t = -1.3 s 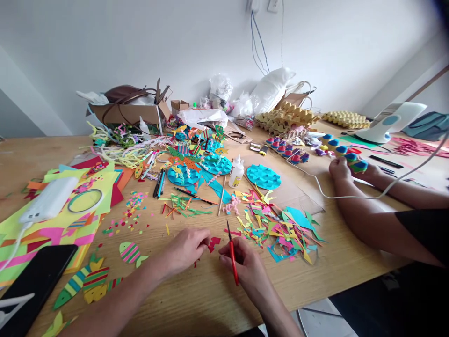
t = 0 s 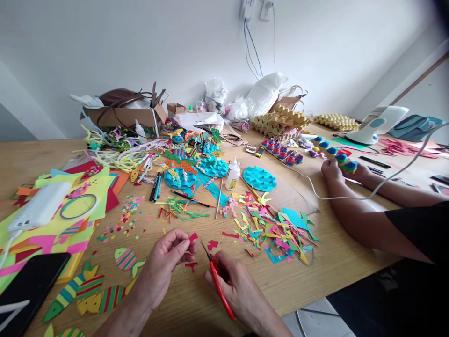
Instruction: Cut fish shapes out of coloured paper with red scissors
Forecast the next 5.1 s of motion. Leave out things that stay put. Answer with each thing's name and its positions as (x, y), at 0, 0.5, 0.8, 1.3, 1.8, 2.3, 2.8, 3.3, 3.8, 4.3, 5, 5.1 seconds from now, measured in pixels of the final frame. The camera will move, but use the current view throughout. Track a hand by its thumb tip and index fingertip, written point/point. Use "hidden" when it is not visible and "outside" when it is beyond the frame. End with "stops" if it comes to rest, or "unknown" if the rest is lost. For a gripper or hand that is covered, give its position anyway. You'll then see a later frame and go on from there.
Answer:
red-handled scissors: (216, 276) (210, 279) (210, 277) (213, 274) (203, 251) (205, 247) (204, 275) stops
small red paper piece: (193, 239) (195, 243) (195, 244) (189, 246) (195, 255) (192, 249) (188, 242) (188, 242) (188, 243) stops
left hand: (191, 240)/(191, 247) (194, 245)/(193, 252) (194, 246)/(194, 252) (192, 245)/(190, 252) (196, 256)/(196, 266) (195, 249)/(194, 258) (190, 243)/(194, 247) (192, 245)/(195, 250) (191, 245)/(193, 251) (189, 245)/(190, 250) stops
right hand: (207, 271)/(217, 279) (202, 272)/(213, 283) (202, 271)/(212, 283) (202, 267)/(210, 279) (200, 254)/(204, 255) (197, 248)/(203, 250) (197, 265)/(205, 273) (195, 266)/(207, 274) (196, 267)/(210, 278) (198, 269)/(211, 280) (196, 272)/(211, 282) (196, 273)/(211, 282)

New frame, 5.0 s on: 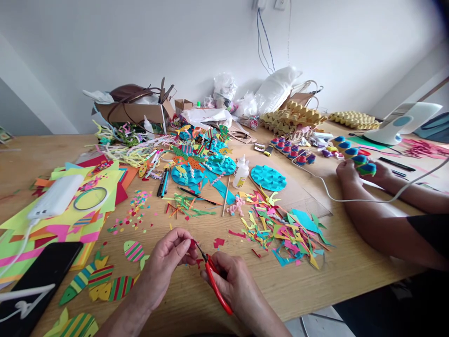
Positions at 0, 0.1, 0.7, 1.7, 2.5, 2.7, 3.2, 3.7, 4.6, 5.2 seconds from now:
red-handled scissors: (213, 275) (213, 275) (213, 279) (214, 279) (214, 282) (214, 282) (214, 282) (214, 283) (217, 290) (214, 288)
small red paper piece: (193, 243) (194, 243) (195, 245) (193, 246) (194, 249) (193, 250) (192, 249) (192, 250) (146, 219) (125, 222)
left hand: (194, 241)/(194, 247) (195, 241)/(195, 246) (199, 249)/(198, 255) (193, 245)/(194, 250) (195, 251)/(195, 257) (195, 250)/(194, 257) (194, 250)/(192, 256) (192, 249)/(191, 258) (146, 222)/(144, 229) (124, 217)/(121, 225)
right hand: (203, 270)/(218, 281) (203, 270)/(218, 280) (203, 272)/(217, 283) (204, 274)/(220, 284) (205, 276)/(219, 287) (205, 277)/(219, 286) (205, 275)/(220, 287) (205, 277)/(217, 289) (213, 281)/(216, 292) (215, 293)/(218, 299)

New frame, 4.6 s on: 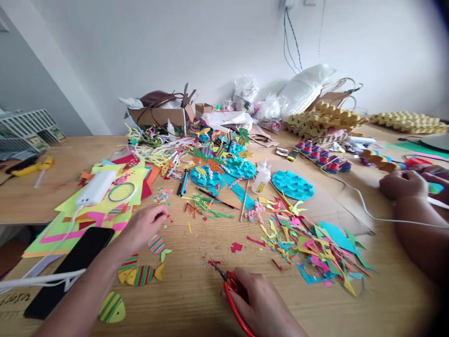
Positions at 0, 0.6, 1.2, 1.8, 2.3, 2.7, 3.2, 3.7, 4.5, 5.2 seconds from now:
red-handled scissors: (233, 295) (230, 293) (232, 296) (233, 294) (246, 260) (227, 251) (227, 249) (231, 249) (228, 251) (229, 255)
small red paper piece: (168, 215) (149, 216) hidden hidden hidden hidden hidden hidden hidden hidden
small red paper scrap: hidden hidden hidden (208, 209) (218, 247) (217, 240) (217, 248) (214, 249) stops
left hand: (168, 218)/(166, 224) (148, 211)/(145, 218) (207, 220)/(205, 216) (208, 217)/(208, 219) (212, 248)/(218, 251) (208, 247)/(219, 247) (211, 256)/(218, 246) (213, 250)/(212, 243) (212, 249)/(212, 259) (215, 250)/(213, 261)
right hand: (229, 286)/(232, 297) (231, 298)/(234, 305) (236, 300)/(238, 305) (234, 295)/(240, 302) (230, 263)/(233, 258) (217, 248)/(225, 251) (219, 251)/(226, 251) (220, 250)/(223, 248) (220, 249)/(225, 251) (222, 253)/(227, 255)

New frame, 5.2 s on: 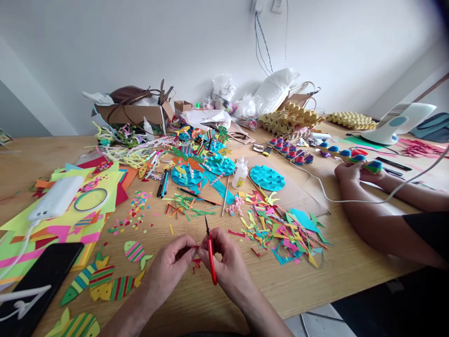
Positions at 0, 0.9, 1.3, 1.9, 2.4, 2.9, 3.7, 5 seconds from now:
red-handled scissors: (210, 251) (210, 276) (209, 275) (212, 280) (213, 281) (214, 281) (214, 282) (215, 287)
left hand: (197, 249)/(195, 260) (198, 245)/(199, 254) (198, 246)/(201, 253) (197, 249)/(199, 257) (195, 249)/(196, 259) (194, 248)/(194, 257) (195, 250)/(196, 256) (192, 255)/(191, 264)
right hand: (203, 251)/(208, 251) (201, 266)/(210, 275) (200, 265)/(214, 276) (202, 271)/(217, 283) (202, 275)/(218, 284) (203, 275)/(220, 285) (204, 278)/(220, 286) (204, 283)/(222, 289)

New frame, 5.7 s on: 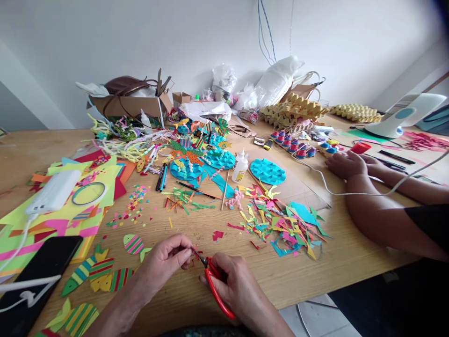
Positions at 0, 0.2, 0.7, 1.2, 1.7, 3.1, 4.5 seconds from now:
red-handled scissors: (213, 279) (213, 279) (213, 278) (216, 279) (220, 273) (245, 265) (218, 236)
small red paper scrap: (193, 249) (192, 249) (190, 248) (168, 228) (125, 217) hidden hidden
small red paper piece: (215, 236) (215, 236) (215, 236) (215, 236) (215, 236) (217, 235) (203, 238)
left hand: (194, 251)/(194, 258) (193, 249)/(190, 261) (190, 248)/(188, 258) (165, 229)/(165, 235) (124, 215)/(122, 223) (215, 238)/(218, 239) (202, 238)/(205, 243)
right hand: (205, 276)/(218, 284) (204, 274)/(219, 284) (202, 276)/(219, 284) (211, 274)/(217, 280) (218, 268)/(223, 278) (234, 255)/(245, 265) (207, 236)/(213, 236)

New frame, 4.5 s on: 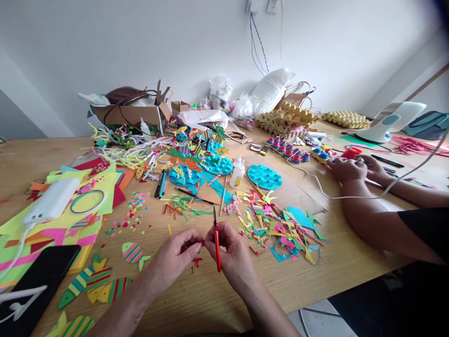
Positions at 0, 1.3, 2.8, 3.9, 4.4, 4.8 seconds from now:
red-handled scissors: (217, 242) (209, 272) (209, 274) (210, 277) stops
small red paper piece: (203, 243) (193, 239) (190, 241) (191, 244) stops
left hand: (201, 244)/(204, 249) (193, 242)/(195, 250) (189, 240)/(190, 248) (191, 245)/(191, 253) (189, 245)/(189, 254) (191, 248)/(192, 257)
right hand: (207, 242)/(212, 242) (200, 267)/(213, 273) (199, 269)/(216, 278) (198, 272)/(215, 281) (198, 271)/(216, 282) (198, 276)/(215, 284)

